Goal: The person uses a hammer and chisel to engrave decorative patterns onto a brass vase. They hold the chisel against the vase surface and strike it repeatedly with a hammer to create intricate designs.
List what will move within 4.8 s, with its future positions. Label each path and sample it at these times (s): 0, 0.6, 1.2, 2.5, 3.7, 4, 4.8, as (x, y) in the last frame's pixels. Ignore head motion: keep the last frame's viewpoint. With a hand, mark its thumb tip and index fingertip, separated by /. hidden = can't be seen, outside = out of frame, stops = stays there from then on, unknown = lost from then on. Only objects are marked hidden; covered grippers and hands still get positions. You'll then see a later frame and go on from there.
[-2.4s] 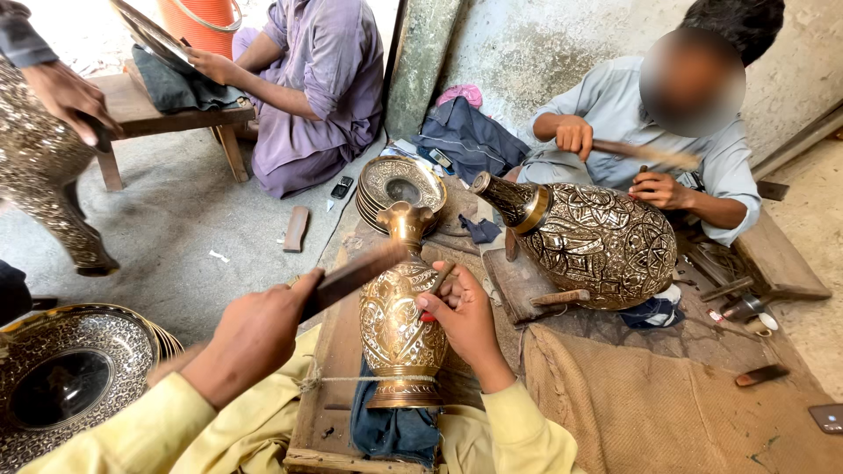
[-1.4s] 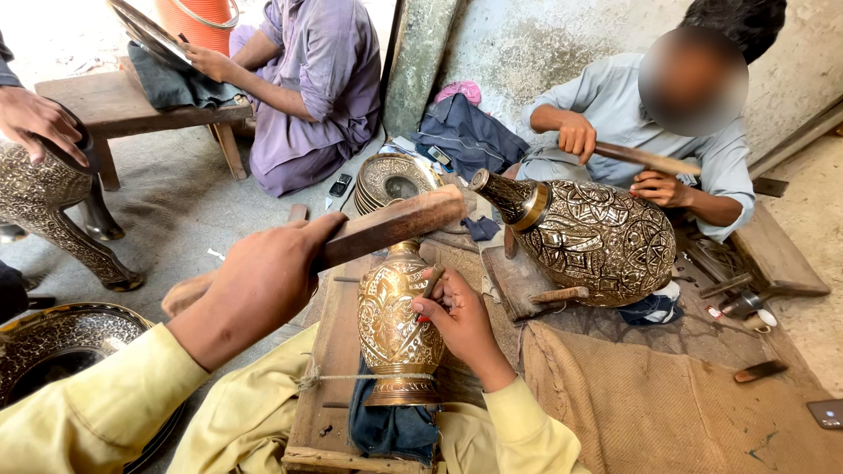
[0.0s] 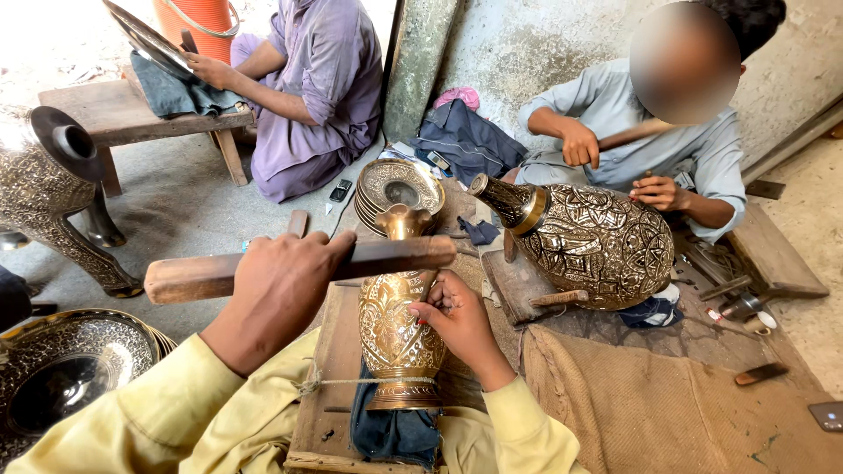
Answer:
long wooden hammer stick: (303, 266) (335, 260) (291, 282) (320, 267) (320, 276) (336, 328) (382, 217)
small metal chisel: (427, 288) (429, 287) (429, 288) (432, 286) (434, 286) (459, 286) (450, 284)
left hand: (320, 263)/(340, 239) (329, 273)/(357, 232) (312, 273)/(323, 262) (334, 268)/(360, 237) (336, 270)/(365, 226) (353, 363)/(355, 317) (365, 229)/(391, 199)
right hand: (412, 306)/(418, 283) (415, 304)/(421, 278) (416, 302)/(422, 270) (417, 302)/(424, 277) (422, 296)/(431, 273) (441, 291)/(456, 274) (432, 294)/(447, 273)

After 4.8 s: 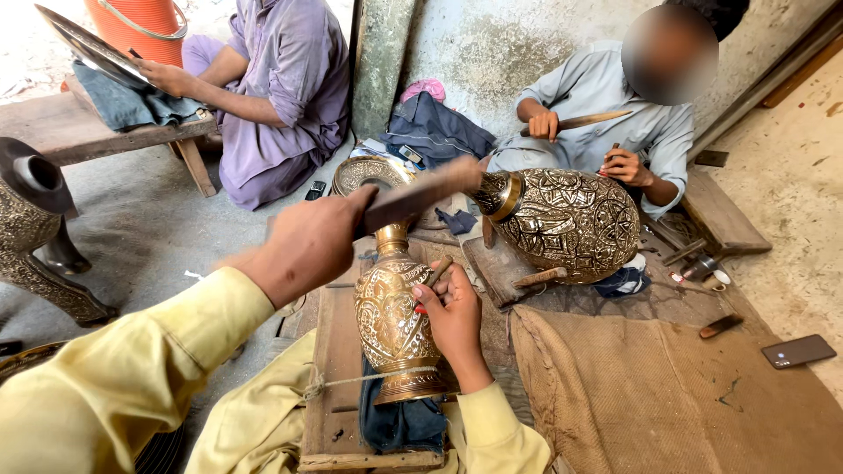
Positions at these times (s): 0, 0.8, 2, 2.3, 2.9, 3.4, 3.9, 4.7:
long wooden hammer stick: (362, 217) (345, 233) (373, 272) (332, 275) (338, 271) (290, 312) (291, 275) (327, 247)
small metal chisel: (433, 276) (444, 290) (449, 309) (451, 313) (435, 298) (442, 278) (432, 279) (429, 278)
left hand: (347, 230)/(370, 198) (392, 240)/(394, 227) (381, 282)/(412, 236) (384, 292)/(414, 240) (353, 276)/(380, 235) (292, 317)/(314, 277) (317, 263)/(326, 252) (348, 246)/(367, 221)
right hand: (417, 288)/(430, 266) (422, 294)/(437, 290) (428, 307)/(441, 305) (431, 310)/(448, 301) (417, 301)/(427, 300) (427, 289)/(440, 264) (415, 287)/(430, 264) (414, 287)/(425, 268)

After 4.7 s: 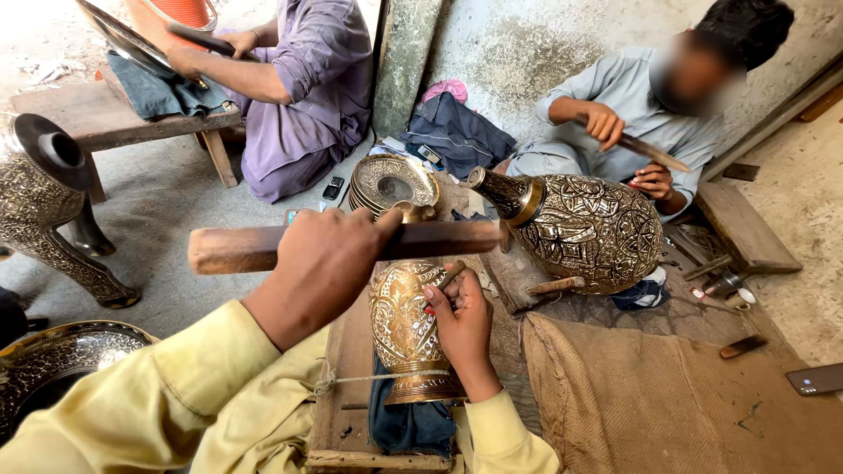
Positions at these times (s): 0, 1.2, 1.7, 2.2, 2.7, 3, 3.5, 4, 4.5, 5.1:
long wooden hammer stick: (346, 244) (386, 229) (343, 249) (359, 247) (325, 258) (373, 217) (344, 244) (359, 241) (392, 233) (343, 229)
left hand: (367, 244)/(387, 220) (377, 241)/(393, 219) (379, 243)/(395, 218) (377, 248)/(395, 223) (347, 251)/(360, 236) (361, 232)/(383, 204) (380, 239)/(395, 212) (383, 244)/(398, 221) (379, 244)/(400, 214) (373, 233)/(389, 207)

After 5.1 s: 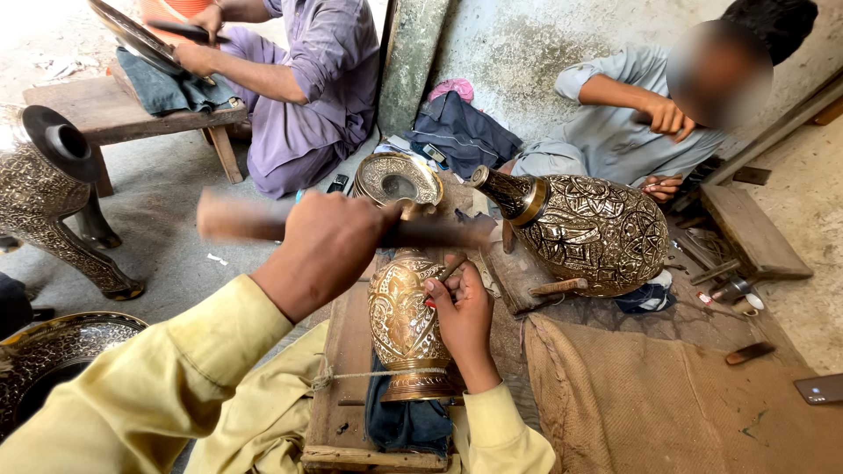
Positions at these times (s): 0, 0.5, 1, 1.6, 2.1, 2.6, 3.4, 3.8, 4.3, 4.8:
long wooden hammer stick: (345, 224) (361, 228) (388, 229) (333, 225) (347, 229) (318, 246) (335, 208) (358, 220) (364, 220) (364, 242)
small metal chisel: (447, 273) (447, 271) (446, 272) (443, 271) (443, 268) (441, 269) (434, 257) (440, 265) (452, 276) (456, 288)
left hand: (375, 228)/(392, 203) (382, 228)/(403, 206) (377, 234)/(401, 204) (362, 220)/(382, 201) (366, 231)/(391, 205) (342, 245)/(352, 232) (347, 213)/(369, 193) (389, 214)/(398, 209) (399, 227)/(400, 218) (392, 257)/(420, 209)
right hand: (429, 282)/(445, 259) (431, 281)/(445, 260) (429, 285)/(443, 267) (428, 281)/(438, 257) (427, 279)/(437, 262) (427, 277)/(436, 257) (419, 271)/(427, 249) (423, 274)/(436, 263) (430, 279)/(445, 278) (430, 283)/(448, 292)

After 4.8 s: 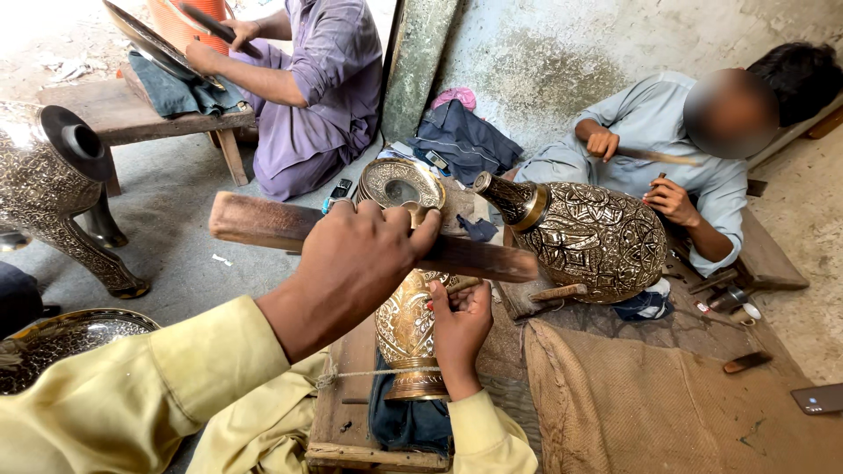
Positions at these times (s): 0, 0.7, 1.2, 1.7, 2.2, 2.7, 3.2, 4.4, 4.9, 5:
long wooden hammer stick: (373, 238) (310, 266) (298, 323) (303, 258) (297, 302) (288, 327) (298, 301) (316, 264) (278, 295) (285, 273)
small metal chisel: (458, 287) (426, 262) (427, 254) (416, 255) (408, 262) (413, 279) (411, 274) (428, 265) stops
left hand: (399, 253)/(427, 207) (318, 264)/(338, 227) (297, 332)/(317, 282) (303, 268)/(313, 221) (303, 308)/(310, 251) (306, 332)/(298, 278) (309, 309)/(312, 257) (315, 269)/(338, 218) (297, 280)/(322, 248) (300, 272)/(323, 227)
right hand: (433, 282)/(451, 290) (415, 277)/(415, 262) (418, 275)/(413, 247) (411, 279)/(414, 263) (410, 288)/(406, 270) (412, 300)/(401, 276) (415, 295)/(404, 279) (422, 289)/(419, 271) (425, 283)/(419, 262) (423, 284)/(416, 261)

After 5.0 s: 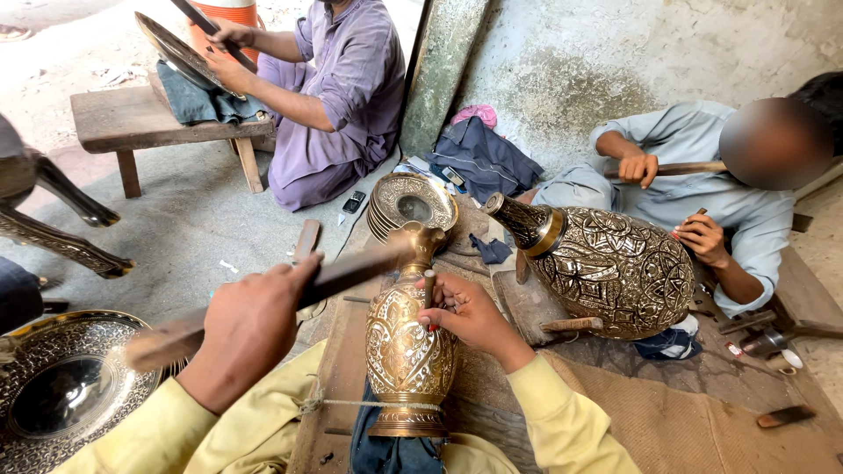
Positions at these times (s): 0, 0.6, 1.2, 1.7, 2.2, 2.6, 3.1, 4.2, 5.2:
long wooden hammer stick: (277, 300) (293, 300) (319, 285) (303, 284) (297, 298) (284, 321) (344, 244) (326, 297) (293, 318)
small metal chisel: (428, 291) (430, 291) (430, 296) (427, 291) (430, 292) (444, 295) (444, 295) (432, 299) (428, 311)
left hand: (293, 300)/(319, 253) (306, 297)/(338, 253) (307, 305)/(334, 251) (305, 293)/(325, 250) (310, 301)/(338, 249) (297, 320)/(326, 279) (341, 255)/(365, 227) (320, 314)/(336, 258) (299, 322)/(326, 269)
right hand: (423, 316)/(417, 290) (423, 318)/(421, 298) (425, 320)/(423, 302) (420, 316)/(419, 295) (422, 317)/(420, 298) (432, 316)/(437, 288) (428, 314)/(436, 294) (424, 322)/(425, 307) (421, 328)/(416, 313)

